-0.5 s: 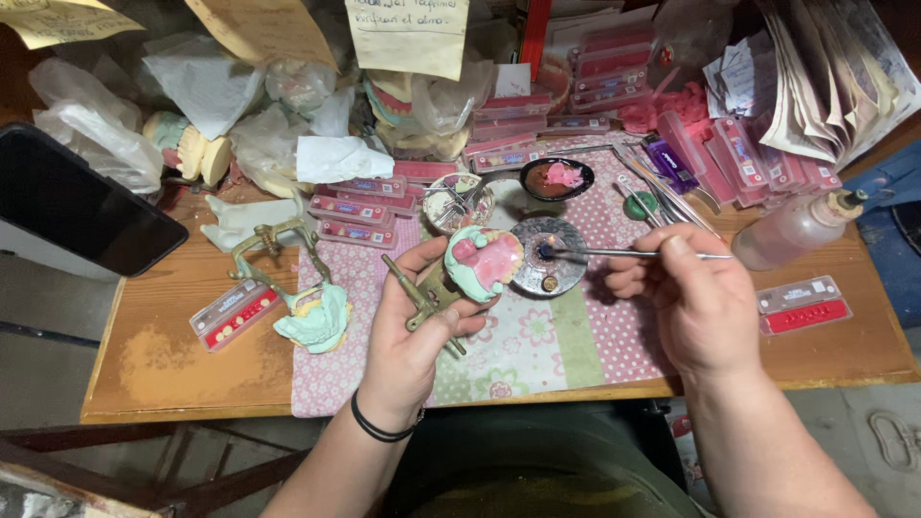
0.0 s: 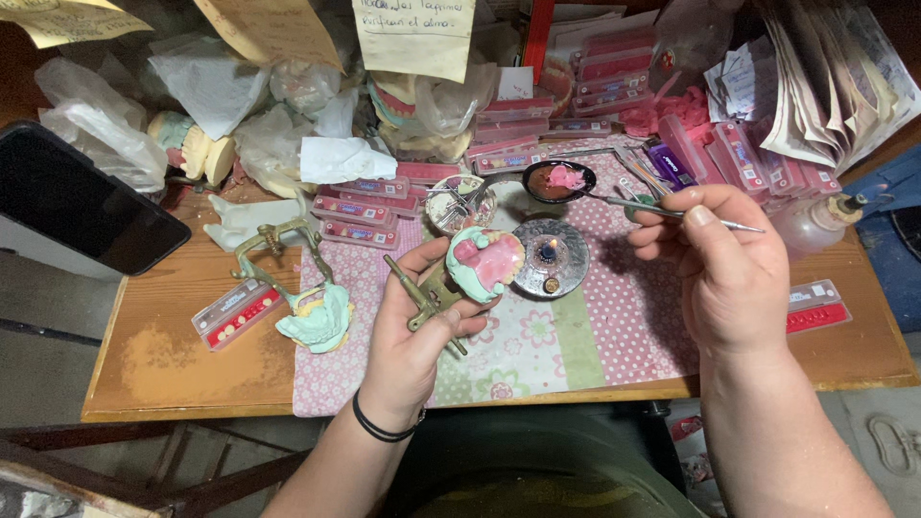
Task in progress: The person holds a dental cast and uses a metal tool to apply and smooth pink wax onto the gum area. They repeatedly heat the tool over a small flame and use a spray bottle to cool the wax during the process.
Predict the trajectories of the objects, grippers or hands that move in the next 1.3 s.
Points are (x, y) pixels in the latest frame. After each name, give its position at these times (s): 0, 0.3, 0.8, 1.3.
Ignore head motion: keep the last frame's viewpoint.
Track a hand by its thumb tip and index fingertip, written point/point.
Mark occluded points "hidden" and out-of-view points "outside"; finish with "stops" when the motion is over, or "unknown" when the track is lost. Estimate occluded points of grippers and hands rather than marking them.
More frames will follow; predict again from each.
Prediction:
slim metal wax tool: (673, 214) (715, 225) (635, 275) (634, 273)
right hand: (690, 210)/(673, 202) (730, 222)/(709, 215) (649, 284)/(641, 268) (661, 270)/(655, 267)

